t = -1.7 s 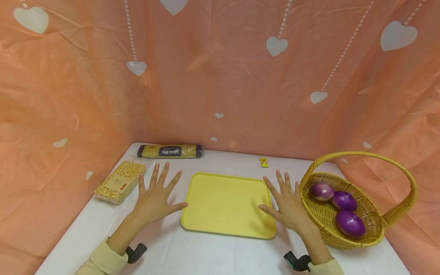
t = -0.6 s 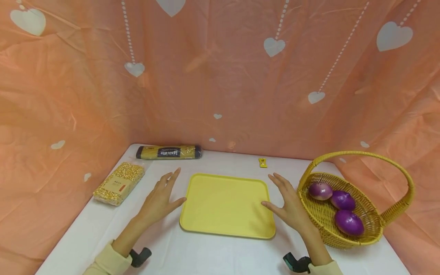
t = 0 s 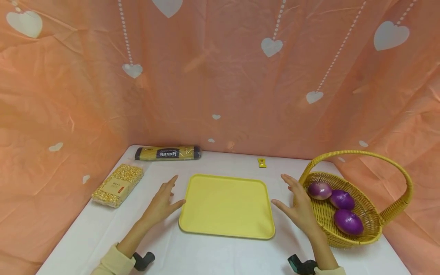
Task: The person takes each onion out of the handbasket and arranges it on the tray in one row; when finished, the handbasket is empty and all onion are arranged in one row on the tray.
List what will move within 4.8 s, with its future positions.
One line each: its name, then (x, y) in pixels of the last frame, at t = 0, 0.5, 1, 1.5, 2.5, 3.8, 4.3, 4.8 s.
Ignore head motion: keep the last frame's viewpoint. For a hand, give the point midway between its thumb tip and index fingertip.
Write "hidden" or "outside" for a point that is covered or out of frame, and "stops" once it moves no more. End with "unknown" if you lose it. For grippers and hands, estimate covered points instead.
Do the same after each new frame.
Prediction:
left hand: (178, 188) (177, 190) (177, 195) (178, 198) (182, 204) stops
right hand: (275, 190) (283, 189) (291, 188) (297, 188) (318, 187) (332, 184) (340, 188) (345, 188)

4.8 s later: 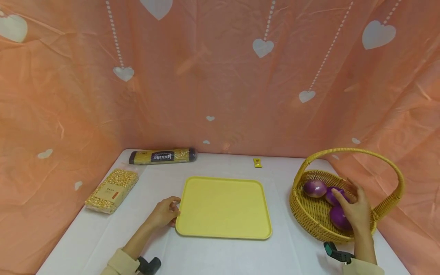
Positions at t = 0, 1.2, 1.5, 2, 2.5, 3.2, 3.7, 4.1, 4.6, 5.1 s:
right hand: (340, 185) (342, 180) (342, 179) (343, 177) (345, 176) (349, 171) (349, 171) (349, 171) (347, 174) (345, 177)

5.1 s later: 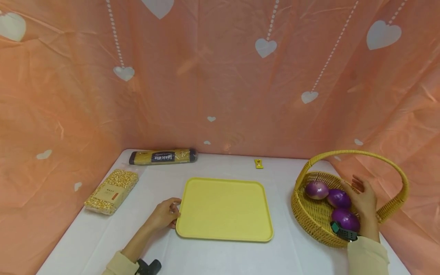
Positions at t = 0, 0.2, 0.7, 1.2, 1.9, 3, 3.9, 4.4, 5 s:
purple onion: (339, 199) (339, 199) (339, 199) (338, 198) (336, 194) (322, 181) (314, 185) (294, 182) (266, 182)
right hand: (347, 179) (347, 181) (341, 186) (333, 192) (332, 191) (320, 178) (312, 182) (292, 182) (264, 181)

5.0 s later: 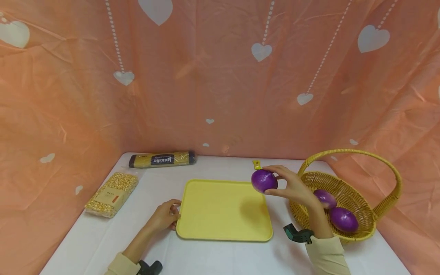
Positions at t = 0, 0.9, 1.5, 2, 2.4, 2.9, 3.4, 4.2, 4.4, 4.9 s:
purple onion: (264, 181) (241, 184) (228, 185) (217, 188) (211, 191) (204, 194) (200, 196) (197, 197) stops
right hand: (262, 181) (237, 184) (225, 185) (213, 188) (207, 191) (200, 193) (196, 195) (193, 196) stops

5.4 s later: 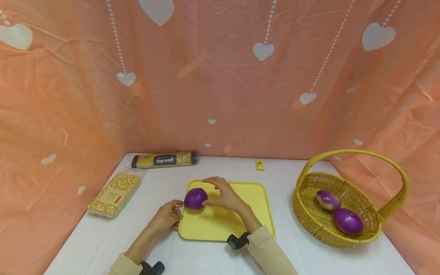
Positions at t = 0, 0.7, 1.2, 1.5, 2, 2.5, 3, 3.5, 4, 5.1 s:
right hand: (200, 192) (227, 189) (251, 189) (265, 191) (288, 199) (308, 196) (317, 192) (316, 189) (315, 191) (323, 197)

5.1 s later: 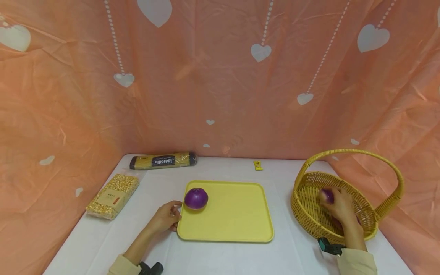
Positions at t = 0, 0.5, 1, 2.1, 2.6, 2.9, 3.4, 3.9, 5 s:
purple and white onion: (326, 196) (325, 198) (325, 198) (323, 192) (323, 191) (322, 189) (320, 188) (312, 186) (284, 182)
right hand: (321, 197) (320, 198) (321, 197) (322, 192) (322, 190) (322, 188) (321, 187) (315, 186) (287, 182)

